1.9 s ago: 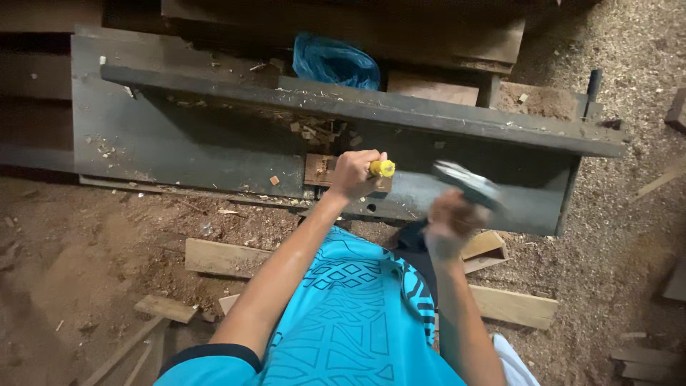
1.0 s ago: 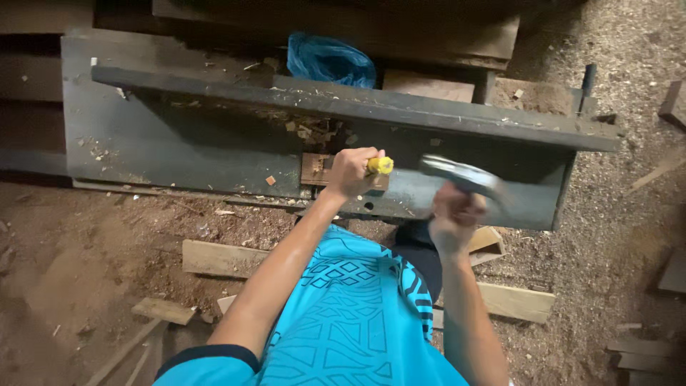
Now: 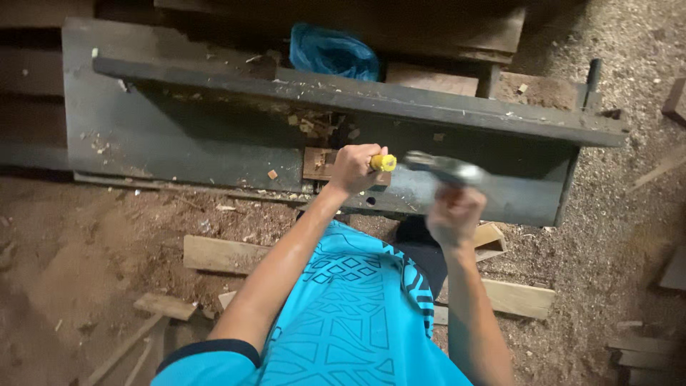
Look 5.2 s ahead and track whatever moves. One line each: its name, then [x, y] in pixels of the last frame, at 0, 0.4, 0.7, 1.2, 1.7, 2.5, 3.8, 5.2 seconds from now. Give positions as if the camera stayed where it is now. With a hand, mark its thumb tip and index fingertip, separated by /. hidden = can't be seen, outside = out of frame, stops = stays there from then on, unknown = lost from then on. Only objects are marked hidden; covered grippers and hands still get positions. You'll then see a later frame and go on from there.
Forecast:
claw hammer with orange and black handle: [452, 190] [461, 193] [447, 195] [466, 199] [417, 172] [406, 159] stops
chisel with yellow handle: [373, 164] [373, 163] [374, 164] [377, 166] [378, 170] [376, 163] [389, 166] [396, 164]
left hand: [389, 152]/[374, 164] [388, 154]/[375, 163] [389, 154]/[377, 164] [389, 156]/[378, 164] [388, 170]/[381, 165] [333, 155]/[327, 143] [328, 161]/[311, 165] [337, 162]/[314, 165]
right hand: [437, 183]/[435, 182] [458, 188]/[444, 198] [428, 188]/[428, 198] [441, 197]/[452, 195] [391, 158]/[402, 161] [392, 169]/[396, 151] [387, 169]/[397, 168] [397, 176]/[406, 172]

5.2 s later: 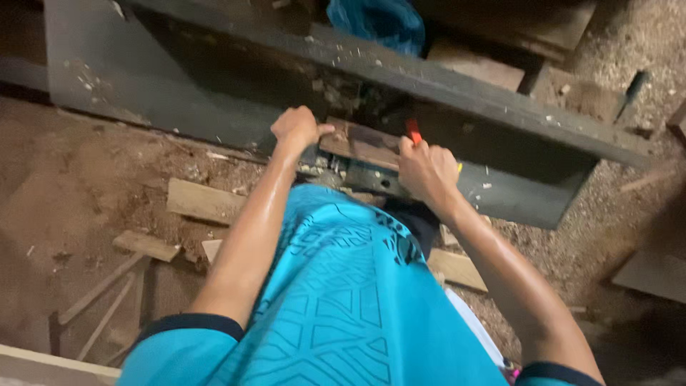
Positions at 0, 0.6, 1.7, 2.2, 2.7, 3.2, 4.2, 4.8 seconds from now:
chisel with yellow handle: [400, 149] [395, 154] [393, 156] [393, 165] [398, 156] [393, 161] stops
left hand: [333, 136]/[308, 136] [333, 138]/[307, 134] [329, 134]/[304, 138] [330, 133]/[303, 134] [336, 136]/[315, 133] [344, 144]/[328, 137] [338, 141]/[333, 138] [337, 144]/[332, 144]
right hand: [399, 162]/[409, 159] [393, 161]/[408, 162] [393, 168]/[403, 163] [391, 170]/[399, 165] [394, 156]/[407, 160] [392, 169]/[404, 173] [386, 173]/[403, 174] [385, 171]/[401, 173]

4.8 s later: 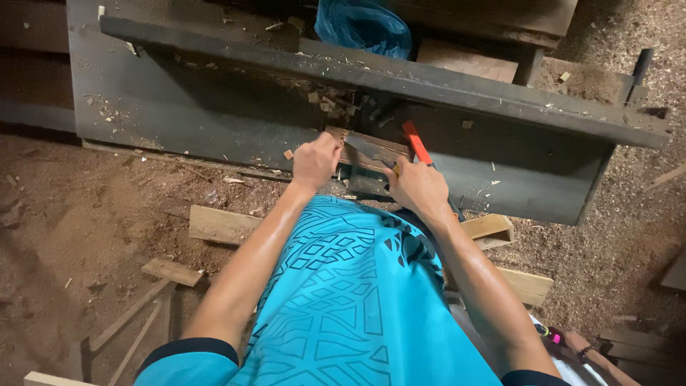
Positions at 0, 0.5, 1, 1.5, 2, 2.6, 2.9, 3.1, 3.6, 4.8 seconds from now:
left hand: [339, 148]/[333, 148] [343, 146]/[332, 141] [341, 146]/[329, 144] [341, 148]/[328, 136] [342, 146]/[327, 135] [338, 140]/[327, 134] [338, 148]/[332, 141] [339, 154]/[333, 150] stops
right hand: [386, 171]/[402, 171] [386, 169]/[401, 171] [385, 171]/[401, 170] [386, 171]/[402, 171] [391, 173]/[405, 169] [397, 173]/[403, 168] [397, 170]/[402, 164] [400, 172]/[400, 155] [398, 178]/[401, 168] [393, 165]/[394, 163]

